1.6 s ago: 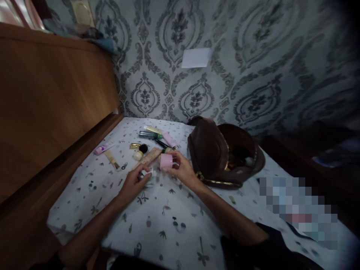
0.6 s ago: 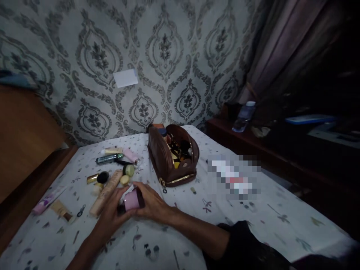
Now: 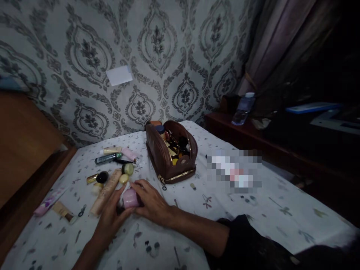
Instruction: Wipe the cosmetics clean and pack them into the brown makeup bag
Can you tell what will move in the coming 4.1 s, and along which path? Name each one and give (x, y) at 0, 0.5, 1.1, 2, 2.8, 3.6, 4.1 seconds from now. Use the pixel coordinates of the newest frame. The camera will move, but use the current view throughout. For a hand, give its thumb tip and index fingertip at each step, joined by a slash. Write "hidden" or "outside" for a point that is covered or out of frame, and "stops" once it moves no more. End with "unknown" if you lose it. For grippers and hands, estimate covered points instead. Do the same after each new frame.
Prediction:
pink round jar: (130, 199) (142, 195) (134, 197) (137, 195) (137, 198) (137, 198) (139, 194)
white wipe: (124, 194) (133, 194) (124, 194) (129, 193) (124, 197) (124, 197) (136, 205)
left hand: (132, 203)/(127, 186) (130, 206)/(133, 194) (124, 198)/(128, 184) (125, 206)/(132, 192) (123, 199)/(127, 188) (123, 201)/(126, 191) (126, 221)/(137, 203)
right hand: (131, 210)/(128, 183) (135, 203)/(130, 183) (131, 210)/(129, 188) (133, 206)/(129, 185) (139, 210)/(128, 182) (137, 213)/(131, 185) (136, 208)/(134, 194)

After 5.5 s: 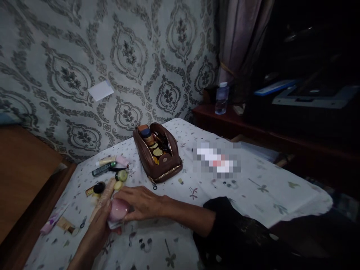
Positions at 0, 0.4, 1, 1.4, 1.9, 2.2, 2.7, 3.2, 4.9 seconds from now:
pink round jar: (119, 209) (130, 200) (147, 130) hidden hidden hidden (152, 141) stops
white wipe: (112, 224) (116, 216) (120, 207) (122, 207) (123, 207) (124, 206) (121, 206) (114, 209) (45, 221)
right hand: (119, 221)/(112, 201) (133, 211)/(125, 194) (145, 135)/(148, 125) (147, 138)/(149, 136) (148, 140)/(150, 138) (143, 136)/(148, 132) (123, 234)/(137, 230) (117, 226)/(129, 220) (107, 216)/(126, 211)

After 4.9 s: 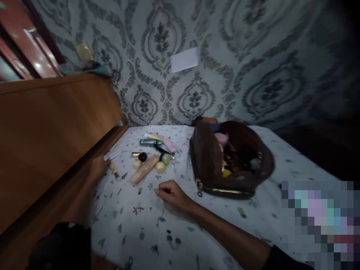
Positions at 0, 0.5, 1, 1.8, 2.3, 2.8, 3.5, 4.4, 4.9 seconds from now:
white wipe: (106, 157) (118, 175) (153, 191) (147, 166) (153, 183) (159, 186) (168, 149) (156, 134) (156, 146)
white and pink tube with purple print: (111, 156) (132, 169) (163, 175) (161, 179) (172, 176) (171, 185) (161, 187) (165, 188) (166, 188)
left hand: (110, 159)/(107, 162) (130, 172)/(124, 173) (159, 191)/(156, 184) (155, 159)/(145, 163) (159, 177)/(154, 176) (166, 179)/(163, 181) (171, 149)/(166, 150) (157, 136)/(156, 133) (153, 135)/(151, 132)
right hand: (152, 190)/(168, 196) (155, 185)/(149, 183) (163, 170)/(154, 176) (154, 193)/(158, 175) (167, 170)/(172, 167) (166, 172)/(164, 169) (164, 184)/(158, 180) stops

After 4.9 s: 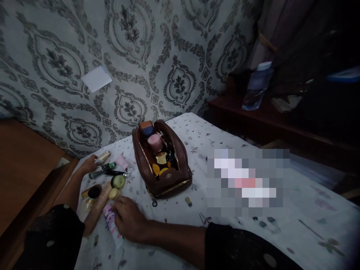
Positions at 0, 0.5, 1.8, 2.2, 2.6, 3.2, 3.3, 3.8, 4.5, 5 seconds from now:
white wipe: (103, 174) (98, 207) (97, 227) (139, 216) (131, 206) (117, 209) (114, 209) (132, 215) (103, 200) (125, 219)
white and pink tube with purple print: (113, 224) (67, 241) stops
pale yellow tube with white cap: (103, 157) (107, 192) (126, 211) (131, 215) (136, 218) (128, 215) (127, 215) (122, 209) (120, 212) (120, 219)
left hand: (100, 162)/(98, 159) (105, 209)/(103, 193) (100, 230)/(107, 225) (137, 224)/(143, 205) (129, 211)/(135, 201) (117, 205)/(119, 201) (114, 205)/(116, 201) (129, 231)/(133, 212) (98, 205)/(103, 193) (123, 224)/(127, 211)
right hand: (115, 217)/(111, 216) (111, 198)/(107, 197) (129, 229)/(130, 208) (138, 226)/(137, 208) (135, 230)/(136, 204) (137, 225)/(134, 215) (137, 226)/(132, 214) (131, 218)/(136, 210) (126, 221)/(132, 210) (127, 228)/(122, 222)

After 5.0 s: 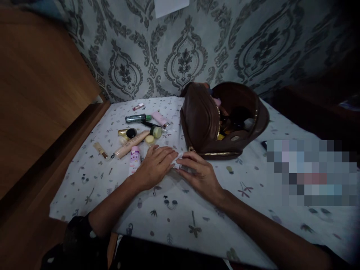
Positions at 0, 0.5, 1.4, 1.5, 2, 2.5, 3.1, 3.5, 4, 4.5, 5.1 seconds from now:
white wipe: (175, 160) (148, 149) (179, 163) (168, 165) (149, 161) (169, 168) (126, 156) (149, 164) (169, 170) (144, 166) (148, 171)
pale yellow tube with white cap: (170, 158) (165, 158) (175, 167) (170, 167) (163, 166) (169, 170) (162, 166) (164, 166) (163, 165) (161, 171) (159, 177)
left hand: (173, 162)/(178, 155) (154, 151)/(155, 149) (176, 173)/(182, 160) (170, 170)/(174, 160) (147, 164)/(153, 158) (165, 168)/(173, 162) (133, 153)/(136, 148) (146, 170)/(154, 163) (159, 183)/(176, 167) (137, 168)/(150, 163) (135, 181)/(146, 181)
right hand: (177, 167)/(172, 161) (176, 166)/(174, 154) (175, 171)/(176, 167) (175, 172)/(175, 166) (173, 170)/(174, 165) (172, 174)/(172, 167) (172, 174)/(174, 167) (171, 172)/(175, 167) (173, 173)/(174, 168) (173, 176)/(167, 168) (178, 177)/(165, 176)

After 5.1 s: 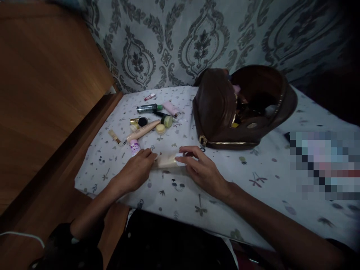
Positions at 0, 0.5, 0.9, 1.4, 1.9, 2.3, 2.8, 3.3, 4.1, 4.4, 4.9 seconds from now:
white wipe: (158, 155) (160, 159) (164, 156) (166, 152) (170, 158) (169, 155) (167, 160) (166, 164) (164, 163) (167, 159) (187, 150)
pale yellow tube with white cap: (169, 160) (174, 162) (176, 158) (181, 157) (183, 163) (185, 165) (187, 169) (183, 162) (178, 165) (178, 165) (212, 154)
left hand: (147, 164)/(157, 164) (159, 164)/(165, 160) (166, 160)/(174, 151) (169, 157)/(176, 142) (168, 162)/(173, 155) (169, 162)/(170, 151) (174, 171)/(178, 150) (174, 161)/(172, 163) (172, 154)/(171, 155) (180, 156)/(173, 160) (205, 143)/(190, 142)
right hand: (188, 162)/(174, 160) (180, 158)/(175, 161) (173, 169)/(171, 159) (177, 166)/(179, 152) (176, 168)/(177, 157) (178, 169)/(175, 161) (181, 170)/(175, 169) (175, 167)/(175, 153) (175, 171)/(175, 158) (175, 174)/(176, 157) (219, 167)/(216, 156)

